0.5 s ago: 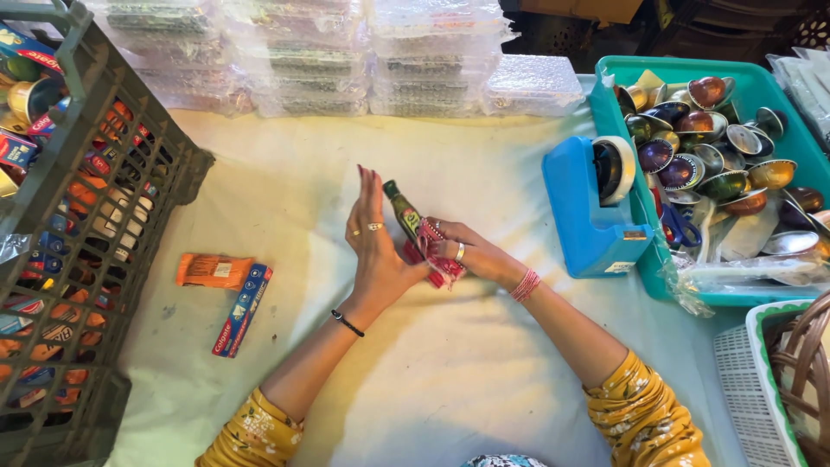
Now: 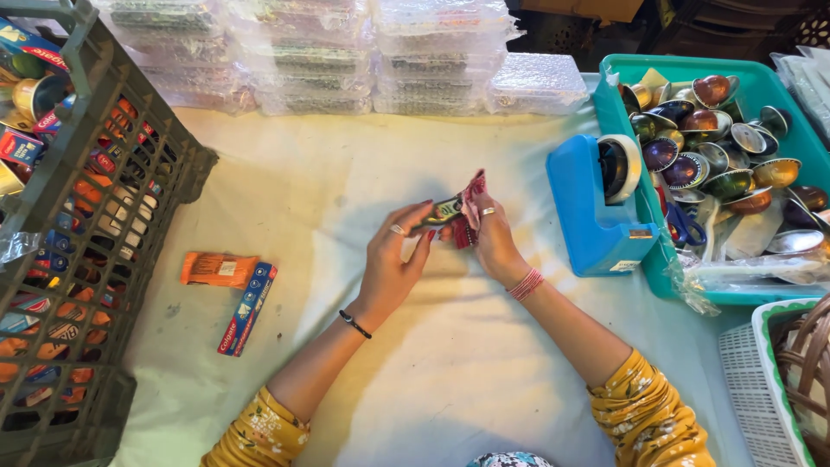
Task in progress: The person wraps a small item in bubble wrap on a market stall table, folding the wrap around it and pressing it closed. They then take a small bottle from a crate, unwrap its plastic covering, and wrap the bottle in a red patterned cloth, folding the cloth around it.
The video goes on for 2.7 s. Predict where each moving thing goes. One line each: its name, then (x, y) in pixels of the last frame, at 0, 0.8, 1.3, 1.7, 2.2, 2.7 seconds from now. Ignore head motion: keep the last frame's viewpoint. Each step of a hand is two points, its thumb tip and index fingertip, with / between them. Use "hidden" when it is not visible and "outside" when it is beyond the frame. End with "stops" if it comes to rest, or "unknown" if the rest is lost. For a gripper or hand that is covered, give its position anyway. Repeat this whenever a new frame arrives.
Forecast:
small green bottle: (442, 211) (440, 213) (441, 215) (446, 206) (451, 195) (390, 190)
red patterned cloth: (469, 210) (471, 191) (471, 196) (451, 202) (442, 225) (472, 190)
left hand: (427, 234)/(425, 204) (427, 233)/(423, 204) (431, 236)/(429, 209) (451, 259)/(444, 217) (446, 255)/(411, 192) (368, 198)/(361, 169)
right hand: (476, 194)/(458, 206) (474, 191)/(463, 195) (472, 194)/(465, 192) (467, 198)/(455, 214) (447, 224)/(436, 224) (492, 182)/(466, 180)

